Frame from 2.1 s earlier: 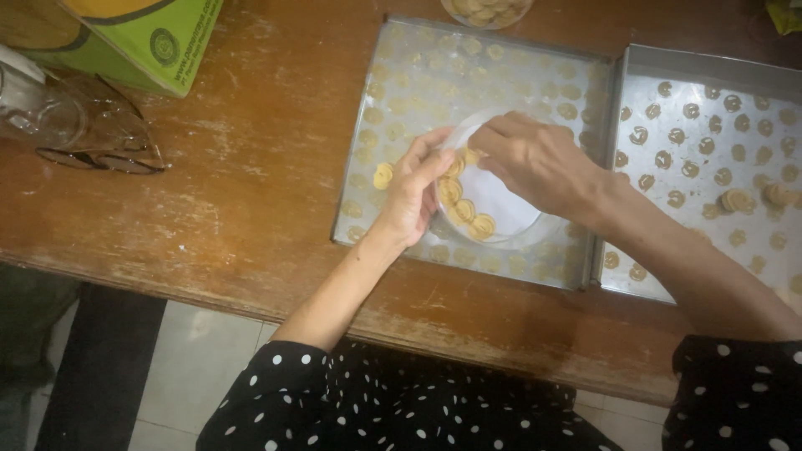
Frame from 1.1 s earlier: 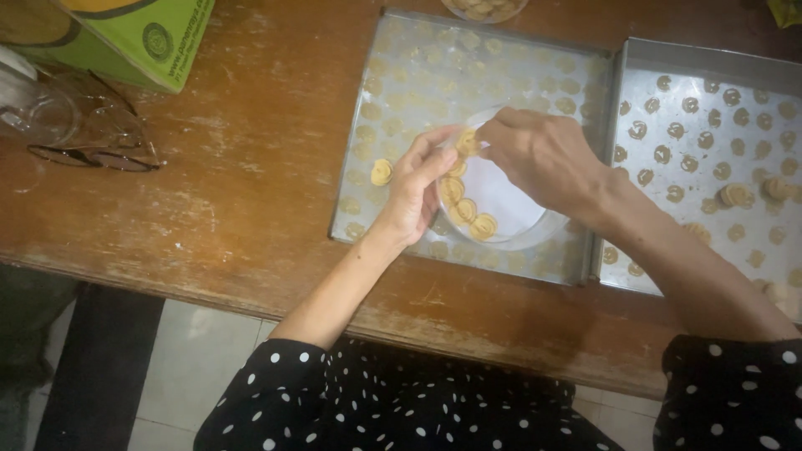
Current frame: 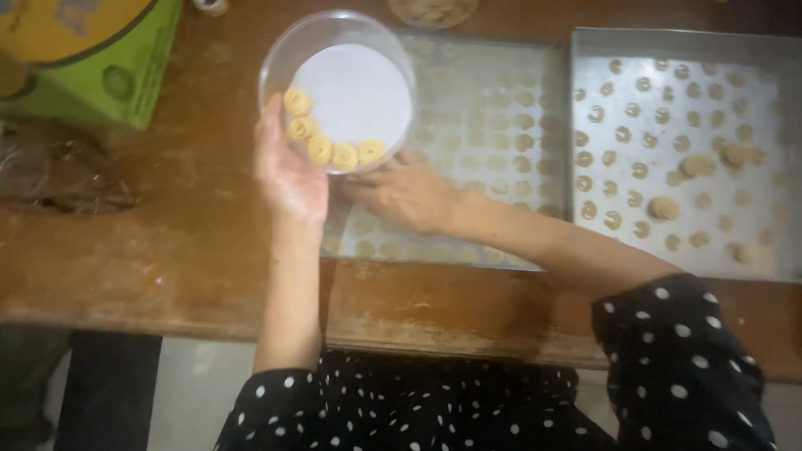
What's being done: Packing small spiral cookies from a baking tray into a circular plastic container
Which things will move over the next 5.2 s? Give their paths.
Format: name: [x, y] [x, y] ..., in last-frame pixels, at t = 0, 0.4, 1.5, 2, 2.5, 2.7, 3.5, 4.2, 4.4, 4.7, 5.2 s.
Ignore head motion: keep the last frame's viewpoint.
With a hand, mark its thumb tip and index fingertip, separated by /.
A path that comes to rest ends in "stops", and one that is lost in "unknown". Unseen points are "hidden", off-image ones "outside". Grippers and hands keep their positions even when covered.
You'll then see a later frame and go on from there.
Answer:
round clear plastic container: [338, 93] [357, 93] [495, 159] [519, 181] [517, 186] [518, 187] [527, 175] [526, 179] [521, 184] [520, 187] [522, 193]
spiral cookie: [297, 100] [325, 100] [453, 136] [473, 159] [475, 164] [475, 165] [479, 161] [479, 161] [477, 168] [475, 173] [475, 182]
spiral cookie: hidden hidden [533, 135] [498, 147] [493, 149] [489, 155] [503, 137] [498, 139] [491, 144] [488, 149] [491, 158]
spiral cookie: [695, 165] [695, 165] [695, 165] [695, 165] [695, 165] [695, 165] [692, 160] [587, 168] [516, 159] [500, 157] [494, 151]
left hand: [268, 117]/[274, 94] [280, 115]/[299, 89] [440, 141]/[437, 126] [478, 181]/[467, 140] [487, 189]/[474, 137] [476, 174]/[476, 140] [477, 177]/[480, 136] [477, 170]/[477, 140] [477, 172]/[471, 139] [477, 178]/[471, 143] [475, 175]/[477, 143]
right hand: [367, 206]/[337, 187] [361, 202]/[337, 180] [522, 152]/[517, 132] [493, 159]/[504, 150] [497, 164]/[502, 152] [500, 161]/[497, 160] [693, 154]/[691, 139] [592, 164]/[589, 147] [522, 171]/[517, 144] [509, 164]/[509, 157] [516, 166]/[524, 155]

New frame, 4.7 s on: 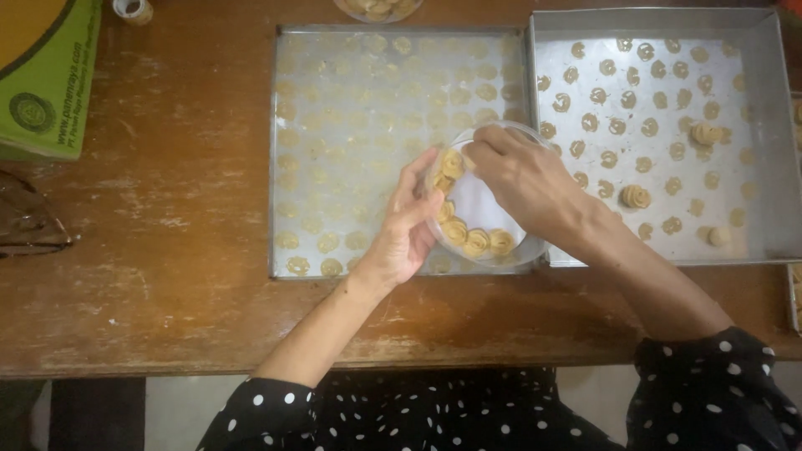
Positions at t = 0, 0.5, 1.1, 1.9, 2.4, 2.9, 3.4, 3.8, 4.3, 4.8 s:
round clear plastic container: [489, 198] [491, 204] [497, 208] [516, 215] [519, 216] [530, 214] [526, 216] [523, 217] [519, 217] [518, 207]
spiral cookie: [441, 185] [442, 195] [445, 202] [464, 224] [469, 233] [472, 233] [469, 237] [471, 241] [469, 240] [461, 234]
spiral cookie: [450, 164] [450, 174] [452, 179] [464, 200] [468, 208] [471, 208] [466, 212] [466, 216] [463, 217] [456, 210]
spiral cookie: [469, 160] [466, 155] [477, 162] [480, 178] [480, 187] [485, 188] [478, 190] [476, 194] [473, 195] [465, 188]
spiral cookie: [704, 134] [704, 134] [709, 129] [499, 169] [501, 171] [502, 173] [495, 176] [493, 180] [490, 179] [482, 171]
spiral cookie: [635, 197] [635, 197] [635, 197] [635, 197] [635, 197] [635, 197] [635, 193] [536, 196] [509, 177] [506, 168]
left hand: [442, 194]/[436, 151] [441, 190]/[442, 152] [444, 188]/[452, 153] [470, 226]/[458, 163] [479, 244]/[469, 171] [470, 220]/[472, 169] [470, 217]/[470, 174] [473, 223]/[471, 172] [473, 225]/[467, 174] [460, 218]/[457, 169]
right hand: [477, 171]/[477, 163] [484, 174]/[491, 162] [722, 144]/[704, 119] [506, 180]/[505, 170] [502, 182]/[501, 182] [653, 151]/[643, 140] [636, 193]/[627, 190] [546, 203]/[538, 192] [547, 182]/[535, 174] [767, 159]/[793, 169]

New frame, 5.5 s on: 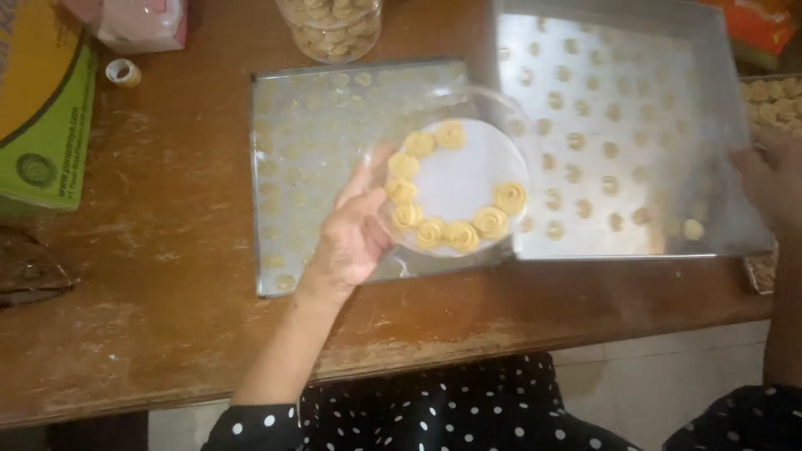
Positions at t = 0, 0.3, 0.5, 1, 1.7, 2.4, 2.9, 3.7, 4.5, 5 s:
round clear plastic container: [451, 173] [396, 166] [391, 180] [423, 183] [413, 168] [411, 178] [412, 179] [410, 180] [388, 124] [367, 132]
deep metal baking tray: [627, 132] [499, 153] [428, 172] [380, 168] [265, 187] [239, 189] stops
metal tray full of spiral cookies: [774, 106] [774, 106] [774, 106] [774, 106] [774, 106] [775, 157] [707, 176] [617, 191] [494, 149] [485, 146]
spiral cookie: [406, 215] [354, 219] [348, 230] [378, 223] [371, 210] [375, 217] [378, 218] [373, 220] [362, 180] [347, 187]
spiral cookie: [400, 190] [343, 193] [337, 205] [370, 197] [362, 185] [366, 195] [367, 195] [363, 198] [347, 160] [330, 169]
spiral cookie: [403, 165] [344, 164] [337, 176] [373, 171] [364, 160] [367, 171] [369, 173] [364, 174] [342, 137] [323, 149]
spiral cookie: [419, 144] [359, 138] [352, 150] [388, 148] [378, 138] [380, 149] [382, 151] [377, 153] [348, 113] [328, 126]
spiral cookie: [449, 134] [392, 124] [383, 138] [419, 140] [408, 127] [407, 139] [409, 142] [404, 142] [372, 96] [348, 107]
left hand: [389, 196]/[393, 141] [320, 204]/[333, 147] [316, 217]/[324, 159] [351, 205]/[357, 157] [346, 191]/[351, 145] [352, 205]/[355, 158] [354, 203]/[356, 156] [350, 208]/[352, 160] [336, 165]/[326, 127] [319, 173]/[307, 139]
right hand: [731, 147]/[726, 153] [617, 147]/[609, 140] [546, 155]/[542, 144] [492, 160]/[490, 143] [540, 96]/[544, 99] [711, 170]/[731, 164] [613, 176]/[627, 189] [724, 192]/[722, 201] [597, 127]/[595, 126] [455, 176]/[444, 172]

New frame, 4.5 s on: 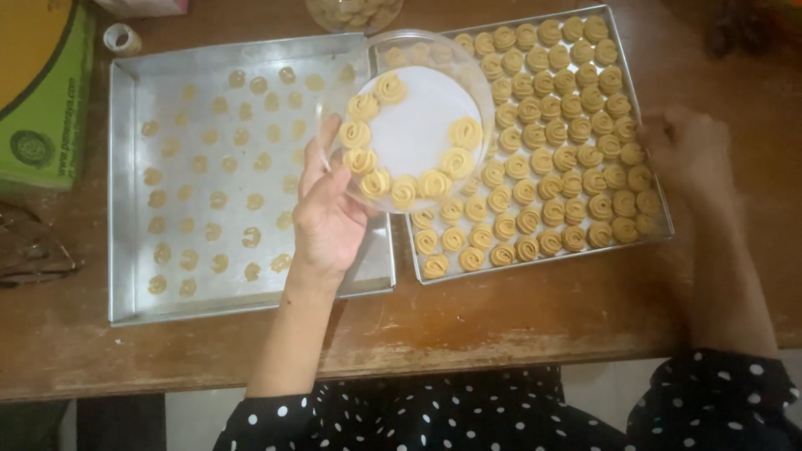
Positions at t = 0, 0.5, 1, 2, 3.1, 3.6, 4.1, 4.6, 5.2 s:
round clear plastic container: [407, 121] [383, 129] [381, 133] [385, 135] [387, 137] [384, 135] [425, 162] [429, 174] [438, 181]
spiral cookie: [376, 183] [359, 189] [358, 191] [361, 191] [363, 193] [359, 193] [391, 209] [396, 219] [406, 226]
spiral cookie: [360, 160] [341, 169] [341, 172] [344, 173] [344, 175] [341, 174] [373, 189] [378, 198] [390, 203]
spiral cookie: [355, 134] [334, 147] [332, 148] [336, 147] [336, 150] [334, 150] [370, 163] [375, 173] [387, 178]
spiral cookie: [362, 108] [340, 121] [337, 120] [341, 122] [343, 124] [338, 123] [378, 139] [384, 150] [395, 154]
spiral cookie: [390, 89] [363, 100] [361, 101] [365, 102] [366, 106] [362, 104] [404, 124] [410, 138] [418, 143]
spiral cookie: hidden [463, 184] [463, 184] [463, 183] [467, 187] [470, 189] [451, 134] hidden hidden
left hand: [347, 169]/[338, 121] [328, 176]/[317, 133] [328, 179]/[314, 136] [336, 181]/[317, 135] [338, 183]/[318, 137] [335, 185]/[315, 138] [373, 200]/[359, 148] [387, 207]/[368, 153] [399, 219]/[378, 157]
right hand: [647, 125]/[644, 124] [480, 178]/[467, 172] [468, 197]/[470, 186] [454, 193]/[460, 176] [460, 203]/[456, 178] [471, 215]/[468, 189] [458, 126]/[462, 134] [477, 136]/[461, 145] [443, 148]/[456, 152]

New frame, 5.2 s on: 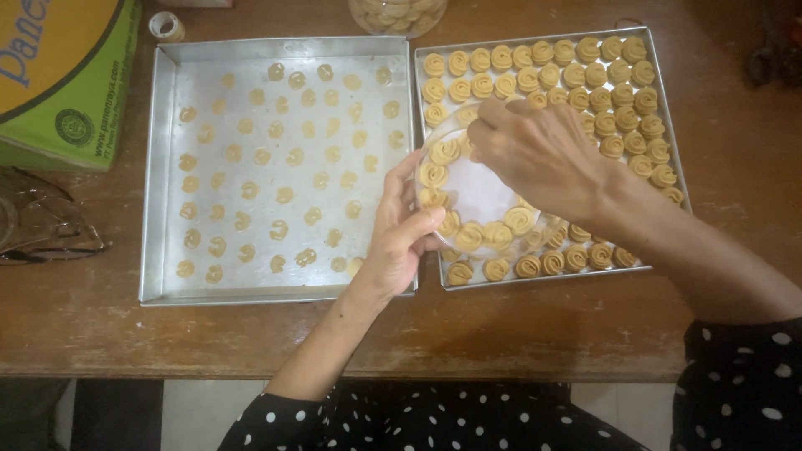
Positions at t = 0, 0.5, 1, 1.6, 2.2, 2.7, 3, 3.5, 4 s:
round clear plastic container: [484, 180] [485, 182] [486, 184] [486, 180] [490, 182] [489, 178] [491, 180] [478, 161] [488, 224]
spiral cookie: [447, 223] [448, 224] [450, 226] [449, 223] [452, 226] [448, 223] [450, 223] [441, 216] [478, 273]
spiral cookie: [434, 199] [434, 200] [436, 203] [434, 198] [437, 202] [433, 200] [434, 201] [425, 194] [453, 262]
spiral cookie: [432, 174] [434, 175] [436, 178] [435, 174] [438, 177] [435, 174] [435, 176] [422, 167] [439, 243]
spiral cookie: [444, 150] [445, 154] [448, 154] [447, 150] [451, 153] [446, 149] [448, 151] [432, 141] [437, 217]
spiral cookie: [467, 142] hidden hidden hidden [472, 142] [468, 136] [468, 139] [452, 126] [442, 191]
spiral cookie: hidden hidden hidden [480, 145] [493, 145] [504, 144] [493, 142] [483, 121] [466, 173]
left hand: [444, 215]/[422, 153] [446, 217]/[422, 154] [449, 219]/[426, 154] [441, 211]/[424, 154] [443, 213]/[427, 157] [442, 210]/[422, 155] [444, 212]/[425, 158] [428, 205]/[405, 141] [438, 215]/[448, 156]
right hand: [486, 149]/[499, 154] [471, 158]/[488, 162] [477, 155]/[486, 165] [499, 152]/[511, 140] [486, 143]/[503, 138] [513, 146]/[521, 138] [495, 138]/[521, 136] [519, 130]/[506, 80] [504, 159]/[473, 150]

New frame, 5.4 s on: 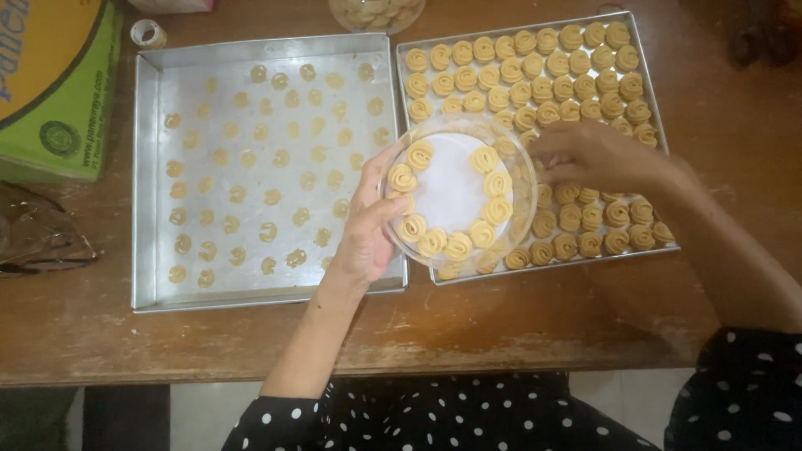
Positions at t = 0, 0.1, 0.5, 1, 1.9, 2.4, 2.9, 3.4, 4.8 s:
spiral cookie: hidden hidden hidden hidden hidden hidden hidden [548, 141] [443, 155]
left hand: [407, 202]/[407, 143] [408, 201]/[407, 142] [406, 200]/[406, 141] [407, 200]/[400, 142] [407, 199]/[399, 140] [406, 198]/[400, 139] [406, 190]/[401, 136] [407, 186]/[403, 130] [407, 199]/[397, 145]
right hand: [539, 177]/[529, 170] [541, 175]/[529, 169] [543, 178]/[534, 169] [536, 162]/[526, 141] [527, 159]/[531, 153] [550, 147]/[536, 135] [543, 140]/[542, 136] [537, 135]/[543, 135] [462, 159]/[462, 163]

